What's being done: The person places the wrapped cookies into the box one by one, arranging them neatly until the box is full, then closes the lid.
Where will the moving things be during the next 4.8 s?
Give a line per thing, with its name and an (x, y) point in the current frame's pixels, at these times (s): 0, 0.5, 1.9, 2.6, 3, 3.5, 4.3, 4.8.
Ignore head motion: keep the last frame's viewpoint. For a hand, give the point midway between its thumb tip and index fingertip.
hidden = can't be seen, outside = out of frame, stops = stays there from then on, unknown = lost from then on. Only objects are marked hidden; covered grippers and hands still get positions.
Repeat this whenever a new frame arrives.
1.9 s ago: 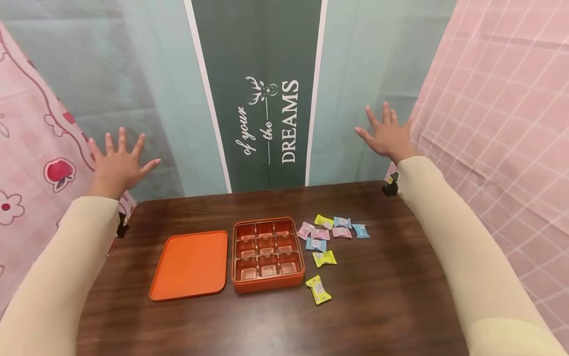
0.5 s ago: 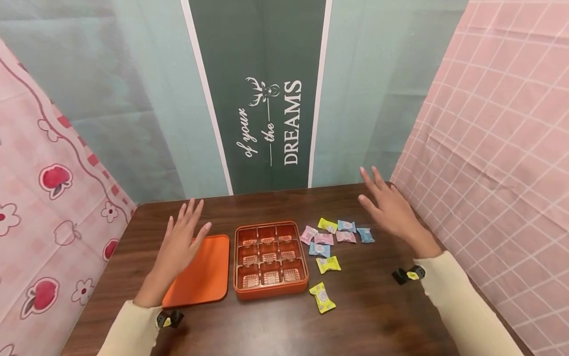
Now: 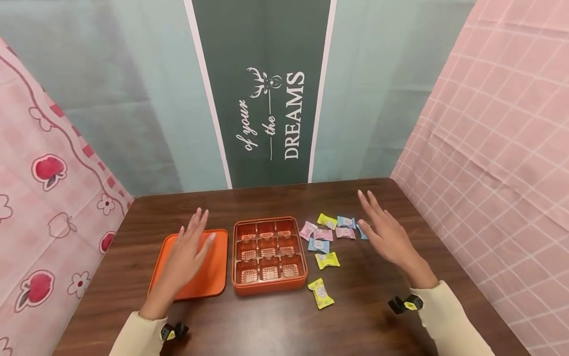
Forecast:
left hand: (214, 225) (231, 236) (241, 243) stops
right hand: (367, 208) (366, 221) (366, 226) (374, 231) stops

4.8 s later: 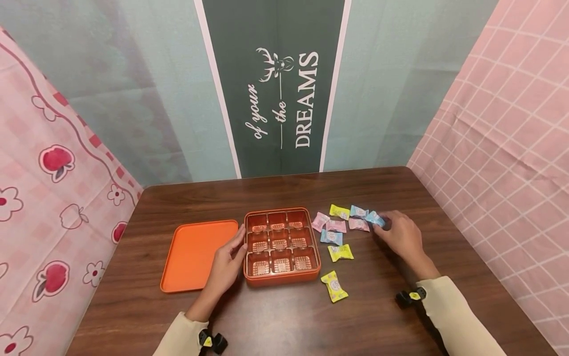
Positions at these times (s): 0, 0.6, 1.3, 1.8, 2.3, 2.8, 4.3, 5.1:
blue wrapped cookie: (375, 220) (363, 216) (343, 220) (334, 217) (326, 215) (320, 213) (308, 210) (302, 215)
right hand: (386, 224) (373, 220) (351, 223) (341, 221) (333, 217) (327, 216) (313, 213) (308, 219)

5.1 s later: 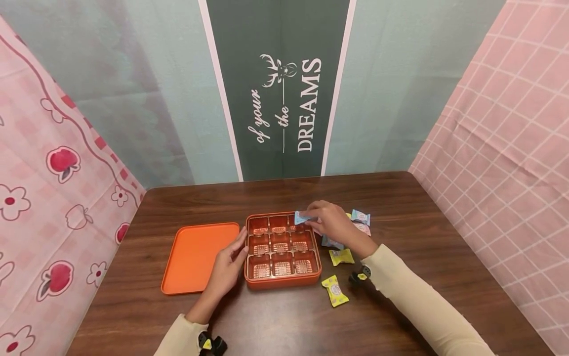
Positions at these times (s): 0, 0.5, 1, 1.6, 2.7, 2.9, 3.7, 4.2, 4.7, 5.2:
right hand: (309, 222) (305, 226) (303, 227) (305, 228) (315, 219) (317, 217) (325, 217) (325, 225) stops

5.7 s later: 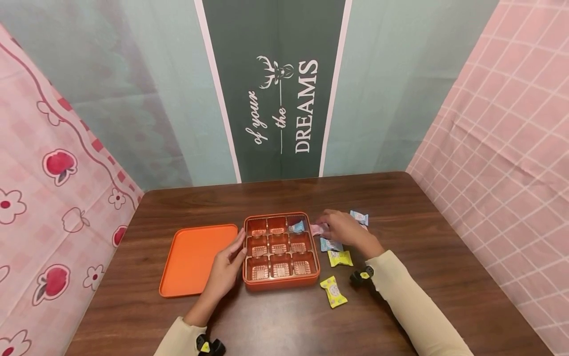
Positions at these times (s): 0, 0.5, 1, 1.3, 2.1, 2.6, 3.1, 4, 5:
pink wrapped cookie: (317, 229) (318, 229) (319, 224) (319, 218) (315, 218) (310, 221) (304, 229) (301, 240) (306, 246)
right hand: (323, 233) (325, 230) (326, 228) (327, 223) (324, 223) (318, 227) (313, 235) (309, 244) (309, 248)

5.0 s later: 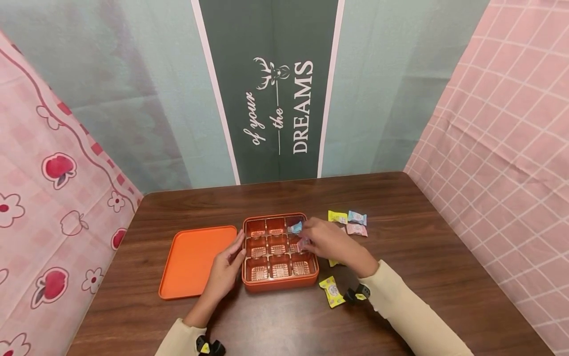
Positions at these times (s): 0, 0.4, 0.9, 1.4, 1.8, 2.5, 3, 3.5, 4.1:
right hand: (306, 247) (305, 249) (304, 247) (304, 240) (303, 240) (306, 235) (315, 222) (325, 214) (346, 213)

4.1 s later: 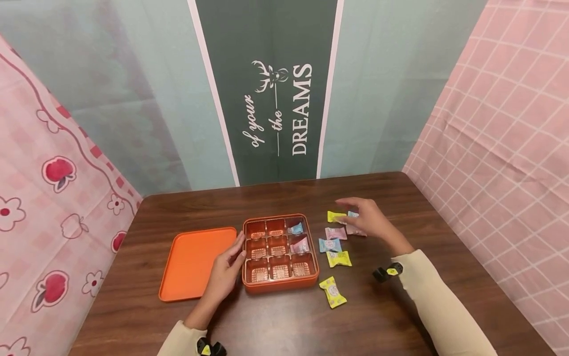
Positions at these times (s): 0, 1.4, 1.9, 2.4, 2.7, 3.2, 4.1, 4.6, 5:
blue wrapped cookie: (354, 217) (354, 217) (355, 218) (355, 219) (355, 218) (350, 214) (331, 215) (321, 217) (312, 218)
right hand: (345, 213) (368, 220) (366, 221) (367, 221) (367, 221) (362, 218) (343, 218) (332, 220) (324, 221)

